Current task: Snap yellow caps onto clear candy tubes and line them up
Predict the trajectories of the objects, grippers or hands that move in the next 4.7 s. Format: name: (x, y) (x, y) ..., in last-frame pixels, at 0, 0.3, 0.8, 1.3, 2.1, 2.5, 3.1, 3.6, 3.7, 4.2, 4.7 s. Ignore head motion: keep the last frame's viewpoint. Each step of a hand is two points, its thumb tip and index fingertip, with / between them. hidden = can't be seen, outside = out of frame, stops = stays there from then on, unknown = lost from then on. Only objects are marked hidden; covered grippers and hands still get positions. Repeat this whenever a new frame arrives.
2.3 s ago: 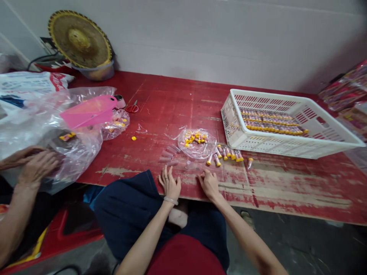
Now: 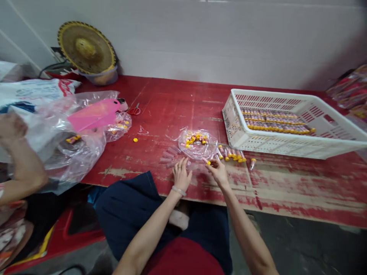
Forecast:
yellow cap with pink candy: hidden (205, 173) (197, 174) (195, 175) (196, 175) (198, 176) (198, 176) (199, 173) (199, 173) (199, 174) (191, 171)
clear candy tube: hidden (184, 164) (187, 170) (187, 172) (189, 173) (190, 174) (191, 175) (193, 176) (194, 177) (194, 178) (186, 174)
left hand: (188, 172)/(186, 161) (185, 164)/(178, 157) (190, 170)/(183, 166) (191, 171)/(183, 168) (191, 173)/(184, 169) (193, 176)/(186, 171) (192, 174)/(186, 172) (189, 171)/(189, 181) (190, 172)/(191, 183) (190, 173)/(191, 189) (192, 176)/(188, 172)

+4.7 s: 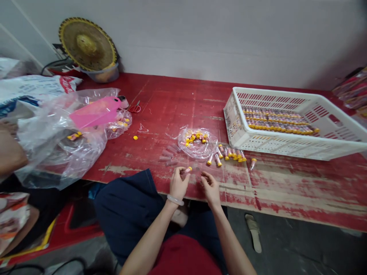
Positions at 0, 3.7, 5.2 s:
yellow cap with pink candy: (190, 169) (230, 170) (230, 170)
clear candy tube: (185, 172) (228, 166) (228, 166)
pink plastic scoop tray: (95, 112) (152, 144) (152, 137)
left hand: (190, 174)/(187, 170) (154, 162)/(151, 160) (143, 152)/(139, 149)
right hand: (201, 176)/(201, 172) (205, 191)/(201, 184) (171, 181)/(173, 171)

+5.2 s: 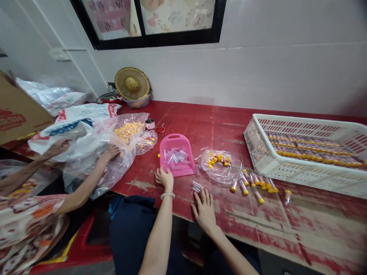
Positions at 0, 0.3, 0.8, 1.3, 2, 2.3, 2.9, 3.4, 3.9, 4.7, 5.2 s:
pink plastic scoop tray: (176, 155) (176, 161) stops
yellow cap with pink candy: hidden hidden hidden hidden (221, 171) (224, 190) (219, 194) (219, 194) (219, 193) (206, 190) (205, 191)
clear candy tube: hidden hidden hidden hidden hidden (204, 192) (213, 196) (213, 196) (212, 194) (204, 193) (206, 192)
left hand: (167, 169)/(163, 166) (175, 182)/(169, 179) (199, 192)/(200, 183) (199, 190)/(197, 186) (199, 190)/(198, 184) (207, 198)/(207, 188) (212, 195)/(213, 196) (212, 195)/(213, 194) (213, 197)/(213, 192) (207, 195)/(205, 190) (202, 197)/(201, 189)
right hand: (194, 203)/(195, 192) (195, 201)/(195, 190) (210, 193)/(206, 186) (210, 165)/(212, 166) (220, 173)/(221, 172) (224, 192)/(223, 189) (221, 198)/(220, 191) (221, 196)/(219, 195) (221, 195)/(220, 196) (218, 197)/(218, 197) (206, 194)/(204, 187)

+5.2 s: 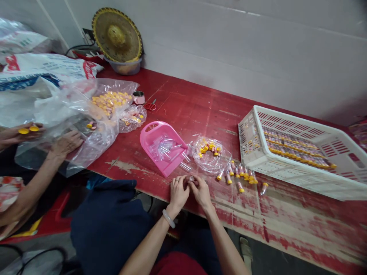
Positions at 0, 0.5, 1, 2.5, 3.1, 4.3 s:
yellow cap with pink candy: (191, 179) (198, 183) (198, 183) hidden hidden hidden
clear candy tube: (192, 180) (200, 183) (203, 183) hidden hidden hidden
left hand: (187, 184)/(187, 176) (184, 180)/(185, 176) (188, 183)/(190, 178) (186, 173)/(190, 166) (187, 175)/(191, 167) (187, 169)/(187, 164)
right hand: (191, 182)/(191, 175) (198, 182)/(201, 178) (204, 184)/(204, 180) (229, 172)/(240, 168) (207, 155)/(204, 155) (212, 179)/(210, 178)

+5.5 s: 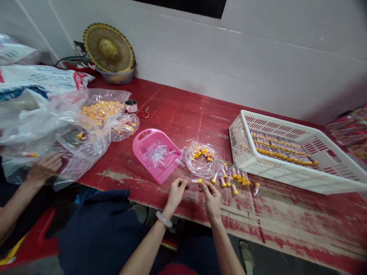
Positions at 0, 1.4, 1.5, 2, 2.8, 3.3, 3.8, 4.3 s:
clear candy tube: (190, 181) (188, 186) (190, 186) (194, 185) (198, 185) stops
left hand: (187, 178)/(187, 187) (185, 189)/(182, 176) (183, 188)/(179, 175) (181, 186)/(179, 174) (181, 184)/(180, 174) (182, 185)/(183, 176) (182, 185)/(186, 179) (181, 185)/(185, 180)
right hand: (203, 184)/(201, 181) (192, 184)/(190, 178) (193, 184)/(192, 178) (195, 186)/(196, 180) (196, 185)/(197, 181) (196, 188)/(198, 185) (199, 185)/(198, 182) (197, 188)/(199, 183)

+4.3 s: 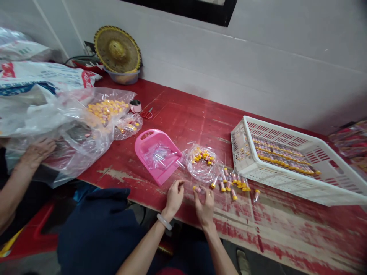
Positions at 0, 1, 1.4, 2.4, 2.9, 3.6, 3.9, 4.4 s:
left hand: (180, 187)/(184, 183) (182, 186)/(184, 182) (180, 185)/(183, 181) (196, 195)/(198, 190) (183, 188)/(184, 184) (183, 189)/(185, 185) (183, 189)/(185, 185) (187, 187)/(189, 186)
right hand: (195, 191)/(198, 187) (195, 187)/(197, 184) (196, 184)/(197, 181) (218, 177)/(213, 188) (203, 181)/(199, 192) (198, 184)/(197, 194) (198, 181)/(197, 192) (210, 176)/(205, 186)

